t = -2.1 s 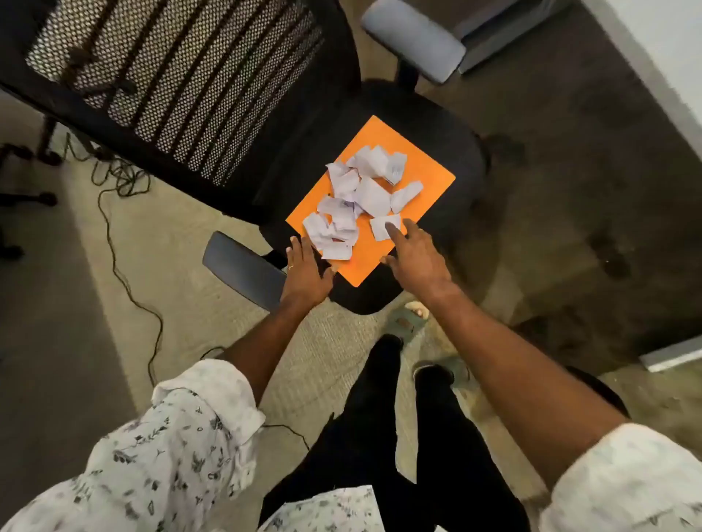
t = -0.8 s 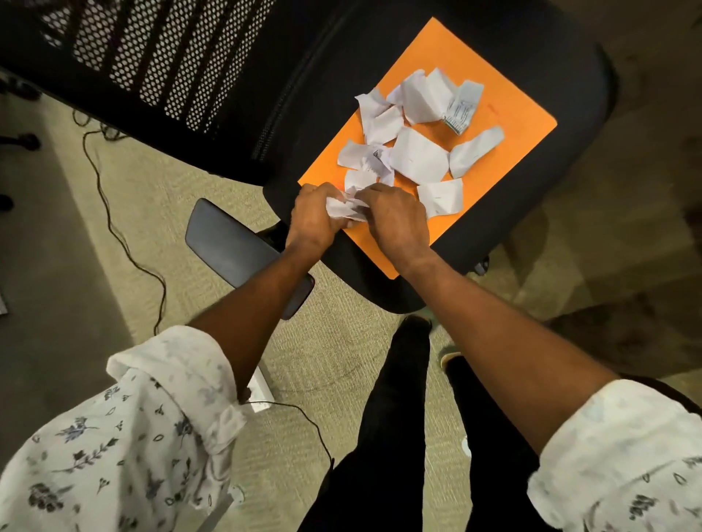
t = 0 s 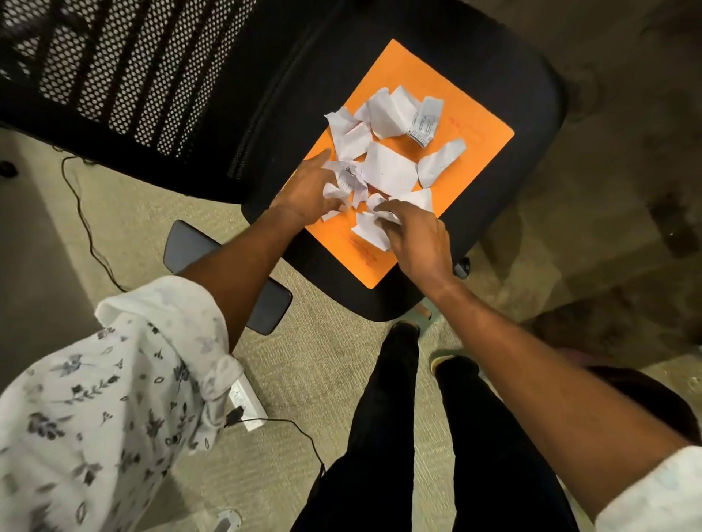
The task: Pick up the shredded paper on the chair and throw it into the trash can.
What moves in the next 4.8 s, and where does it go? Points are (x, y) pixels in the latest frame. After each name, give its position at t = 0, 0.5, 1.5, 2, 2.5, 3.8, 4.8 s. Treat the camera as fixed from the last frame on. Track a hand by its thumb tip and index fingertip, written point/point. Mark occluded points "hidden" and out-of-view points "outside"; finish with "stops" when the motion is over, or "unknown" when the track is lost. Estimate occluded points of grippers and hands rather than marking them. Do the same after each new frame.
bunch of white paper scraps: (333, 196) (312, 202) (676, 323) outside (695, 463) hidden hidden
bunch of white paper scraps: (373, 225) (370, 220) outside outside (667, 482) hidden hidden
left hand: (343, 205)/(336, 186) (326, 215)/(305, 199) (690, 324)/(636, 300) outside (673, 469)/(669, 433) outside (351, 219)/(323, 186)
right hand: (381, 220)/(380, 205) (381, 214)/(377, 198) outside outside (677, 484)/(669, 486) outside (398, 200)/(408, 161)

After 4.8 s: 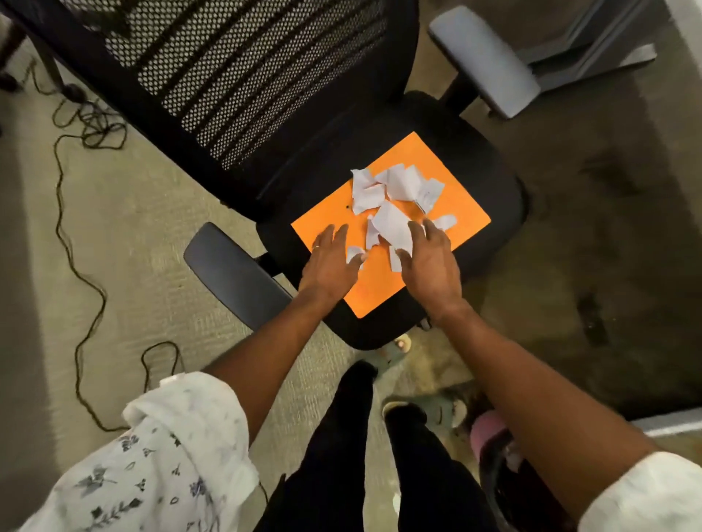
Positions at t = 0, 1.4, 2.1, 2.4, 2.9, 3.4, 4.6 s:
bunch of white paper scraps: (392, 224) (388, 239) (385, 239) (404, 234) (541, 286) (627, 492) hidden
bunch of white paper scraps: (442, 223) (419, 227) (418, 214) (445, 229) (580, 322) (609, 522) hidden
left hand: (362, 255)/(343, 225) (392, 261)/(375, 232) (381, 247)/(365, 240) (406, 245)/(393, 242) (548, 309)/(538, 296) (623, 515)/(621, 502) outside
right hand: (402, 249)/(415, 222) (416, 236)/(420, 219) (424, 208)/(429, 208) (456, 224)/(460, 228) (609, 332)/(605, 340) outside outside

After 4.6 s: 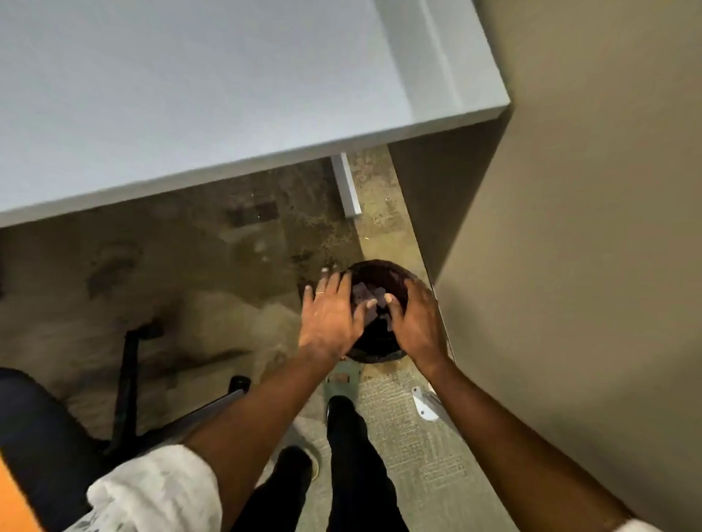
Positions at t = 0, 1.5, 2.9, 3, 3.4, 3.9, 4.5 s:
bunch of white paper scraps: outside outside outside outside outside outside (306, 299)
bunch of white paper scraps: outside outside outside outside outside outside (356, 303)
left hand: (367, 296)/(344, 271) outside outside outside outside outside (312, 299)/(308, 297)
right hand: (393, 295)/(407, 281) outside outside outside outside outside (359, 305)/(351, 289)

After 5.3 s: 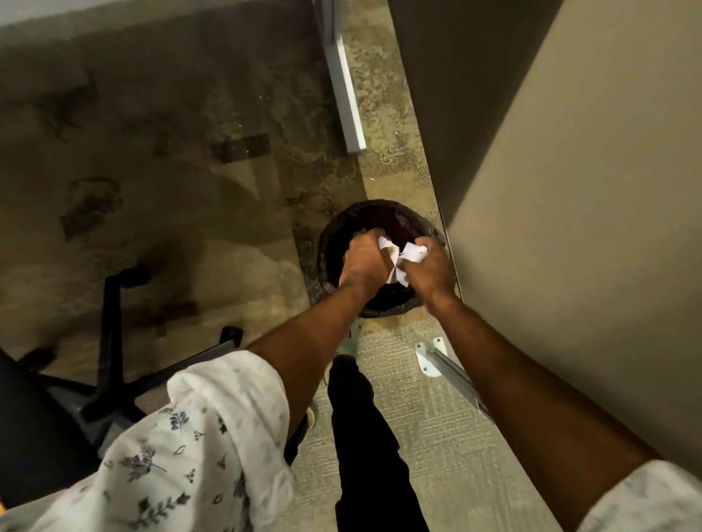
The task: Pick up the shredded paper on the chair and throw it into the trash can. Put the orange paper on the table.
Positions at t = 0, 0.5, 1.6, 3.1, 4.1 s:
left hand: (391, 247)/(386, 238) (381, 231)/(354, 223) outside outside unknown
right hand: (396, 258)/(412, 243) (398, 244)/(419, 229) outside outside unknown

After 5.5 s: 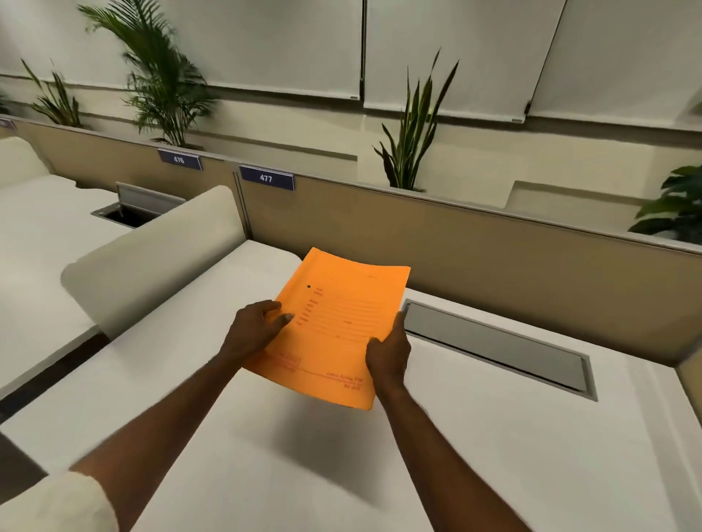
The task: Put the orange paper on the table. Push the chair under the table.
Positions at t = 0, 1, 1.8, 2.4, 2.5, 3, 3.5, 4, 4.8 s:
orange paper folder: (332, 326) (350, 307) (348, 302) stops
left hand: (292, 315)/(279, 306) (324, 316)/(316, 296) (323, 303)/(320, 292) (329, 361)/(315, 331) (331, 377)/(316, 345) (303, 457)/(286, 409) outside outside unknown
right hand: (381, 342)/(400, 311) (350, 316)/(365, 305) (351, 315)/(368, 303) (376, 363)/(391, 339) (383, 377)/(398, 350) (386, 463)/(407, 422) outside outside unknown

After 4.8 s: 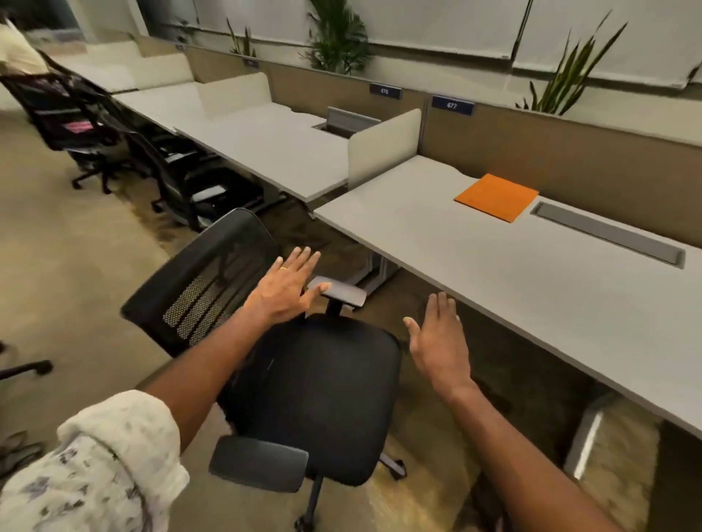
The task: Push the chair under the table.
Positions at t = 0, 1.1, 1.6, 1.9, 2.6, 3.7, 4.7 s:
black mesh-back office chair: (269, 367) (211, 326) (226, 327) (213, 341) (239, 368) (394, 336) (453, 304)
left hand: (324, 283)/(314, 251) (182, 222)/(197, 205) (204, 240)/(219, 227) (187, 251)/(209, 243) (186, 315)/(215, 292) (371, 289)/(375, 277) (441, 251)/(438, 244)
right hand: (408, 316)/(435, 292) (138, 268)/(184, 262) (140, 291)/(186, 276) (120, 332)/(175, 308) (207, 397)/(232, 411) (445, 341)/(449, 334) (513, 291)/(515, 289)

